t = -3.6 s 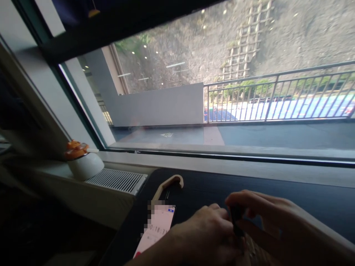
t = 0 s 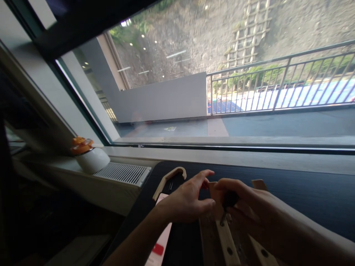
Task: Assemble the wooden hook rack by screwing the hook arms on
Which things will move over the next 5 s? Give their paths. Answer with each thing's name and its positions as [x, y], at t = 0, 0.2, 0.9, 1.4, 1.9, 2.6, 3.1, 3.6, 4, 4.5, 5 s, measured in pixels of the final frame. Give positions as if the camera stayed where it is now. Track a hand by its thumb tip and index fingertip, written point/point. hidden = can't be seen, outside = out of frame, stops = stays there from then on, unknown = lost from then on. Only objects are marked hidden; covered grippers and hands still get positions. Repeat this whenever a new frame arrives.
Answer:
small black screwdriver: [227, 204] [226, 203] [222, 203] [224, 204] [227, 199] [229, 207] [228, 207] [233, 209] [233, 207] [231, 214] [231, 209]
wooden hook rack: [248, 238] [246, 237] [246, 238] [250, 240] [251, 241] [256, 241] stops
left hand: [216, 206]/[215, 175] [214, 205]/[220, 181] [214, 215]/[225, 204] [220, 227]/[221, 219] [220, 225]/[223, 221] [224, 232]/[228, 221] [224, 232]/[226, 222] [224, 231]/[230, 219] [223, 232]/[227, 223] stops
right hand: [230, 203]/[212, 192] [235, 199]/[215, 182] [233, 196]/[214, 188] [228, 204]/[210, 193] [227, 202]/[211, 183] [236, 204]/[218, 191] [237, 204]/[216, 194] [234, 200]/[223, 195] [238, 198]/[227, 195] [233, 211]/[226, 213] [233, 199]/[219, 191]

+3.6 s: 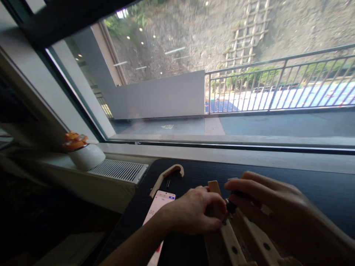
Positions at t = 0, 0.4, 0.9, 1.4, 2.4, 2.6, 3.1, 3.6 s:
right hand: [233, 197]/[222, 192] [237, 194]/[226, 192] [232, 207]/[225, 210] [233, 196]/[218, 187] [228, 199]/[220, 200] [228, 204]/[209, 189] [226, 195]/[218, 188] [234, 203]/[215, 186]

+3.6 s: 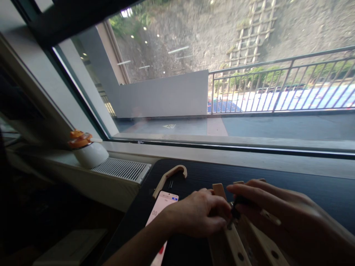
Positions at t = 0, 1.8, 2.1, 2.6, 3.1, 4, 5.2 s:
left hand: [225, 226]/[232, 221] [214, 208]/[223, 203] [214, 207]/[222, 202] [217, 211]/[224, 205] [219, 213]/[226, 207] [217, 215]/[225, 209] [221, 249]/[221, 192]

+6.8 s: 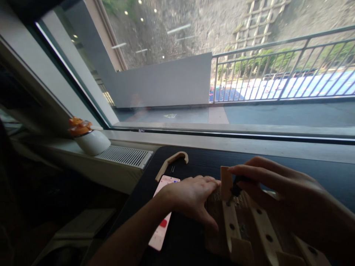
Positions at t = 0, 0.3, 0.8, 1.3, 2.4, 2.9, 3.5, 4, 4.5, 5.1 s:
small black screwdriver: [236, 189] [235, 187] [234, 187] [234, 187] [238, 182] [227, 160] stops
wooden hook rack: [263, 228] [263, 227] [265, 234] [265, 231] [266, 229] [250, 194] stops
left hand: [220, 241]/[226, 189] [219, 238]/[225, 188] [220, 236]/[223, 186] [220, 237]/[224, 189] [227, 257]/[223, 185] [222, 221]/[217, 168] unknown
right hand: [242, 182]/[226, 174] [244, 184]/[228, 172] [245, 180]/[231, 170] [243, 178]/[240, 175] [244, 175]/[238, 169] [233, 153]/[223, 144] [229, 153]/[223, 144] [232, 152]/[221, 144] [232, 152]/[228, 145] [235, 153]/[224, 145]

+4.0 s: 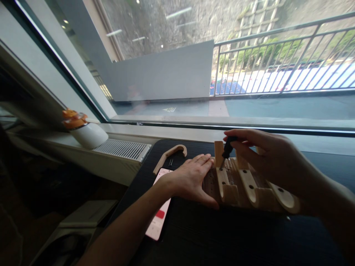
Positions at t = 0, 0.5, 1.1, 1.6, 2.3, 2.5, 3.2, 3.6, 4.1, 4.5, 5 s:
right hand: [232, 143]/[221, 135] [232, 143]/[228, 136] [235, 144]/[224, 136] [234, 144]/[222, 139] [236, 145]/[222, 139] [235, 145]/[223, 138] [231, 144]/[221, 137] [230, 146]/[218, 138] [229, 145]/[221, 137] [228, 148]/[224, 140] [233, 146]/[219, 139]

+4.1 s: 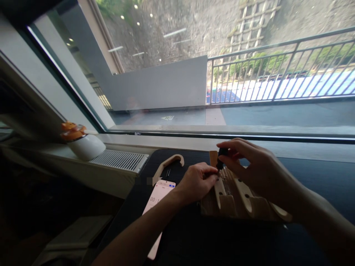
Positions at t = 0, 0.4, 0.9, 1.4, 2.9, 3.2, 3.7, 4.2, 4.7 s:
small black screwdriver: [221, 161] [220, 162] [218, 164] [219, 162] [222, 162] [221, 162] [222, 162] [221, 168] [217, 175]
wooden hook rack: [244, 196] [243, 195] [244, 195] [243, 195] [243, 195] [243, 195] [245, 195] [238, 195] [223, 196]
left hand: [217, 175]/[222, 176] [215, 178]/[220, 182] [214, 179]/[219, 181] [215, 179]/[217, 179] [212, 177]/[215, 179] [213, 178]/[216, 180] [214, 172]/[212, 157] [213, 172]/[204, 153] [204, 172]/[205, 168]
right hand: [221, 156]/[214, 148] [221, 158]/[217, 151] [224, 157]/[212, 150] [221, 160]/[215, 152] [222, 157]/[215, 149] [221, 157]/[213, 148] [221, 159]/[216, 151] [222, 161]/[214, 156] [223, 168]/[210, 164]

